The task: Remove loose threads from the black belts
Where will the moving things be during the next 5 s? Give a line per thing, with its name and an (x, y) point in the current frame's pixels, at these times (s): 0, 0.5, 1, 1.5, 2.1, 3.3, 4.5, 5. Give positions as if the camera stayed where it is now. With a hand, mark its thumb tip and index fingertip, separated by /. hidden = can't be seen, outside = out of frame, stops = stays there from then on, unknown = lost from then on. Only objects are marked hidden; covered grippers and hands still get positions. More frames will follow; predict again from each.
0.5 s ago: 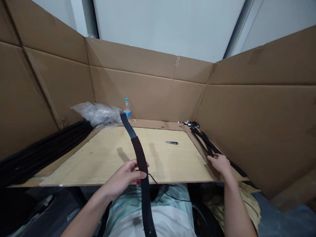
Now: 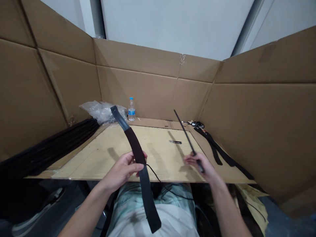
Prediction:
black strap with cord-wrapped middle: (140, 157) (138, 156) (153, 164) (152, 163) (157, 162) (160, 154) (158, 156) (158, 158)
plain curved black strap: (189, 141) (166, 146) (184, 149) (188, 151) (195, 149) (187, 142) (182, 149) (182, 149)
small thread snips: (176, 142) (176, 142) (176, 142) (176, 142) (176, 142) (176, 142) hidden (162, 172)
thin black cord: (165, 186) (163, 171) (172, 169) (175, 173) (180, 170) (184, 162) (176, 164) (182, 164)
left hand: (145, 166)/(146, 158) (143, 166)/(144, 157) (155, 176)/(158, 169) (155, 173)/(158, 166) (160, 170)/(163, 164) (164, 160)/(165, 156) (162, 166)/(161, 160) (162, 163)/(161, 159)
right hand: (193, 158)/(191, 159) (170, 171)/(167, 169) (182, 163)/(185, 166) (185, 164)/(192, 160) (190, 162)/(190, 156) (192, 157)/(192, 153) unknown

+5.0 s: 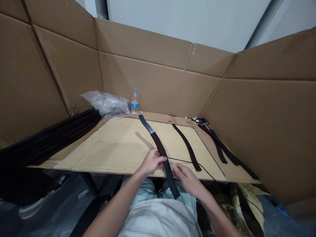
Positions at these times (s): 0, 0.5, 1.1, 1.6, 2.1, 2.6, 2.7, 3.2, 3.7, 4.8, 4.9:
black strap with cord-wrapped middle: (163, 153) (163, 154) (164, 154) (163, 153) (162, 152) (159, 153) (155, 156) (147, 161) stops
small thread snips: (175, 172) (177, 167) (180, 161) (190, 160) (193, 153) (195, 150) (190, 151) (174, 153) (176, 154) (167, 168) (167, 168)
left hand: (167, 159)/(166, 155) (167, 159)/(166, 154) (168, 160)/(167, 154) (167, 159)/(166, 154) (169, 159)/(166, 151) (165, 177)/(163, 168) (163, 172)/(163, 164) (160, 171)/(160, 164) stops

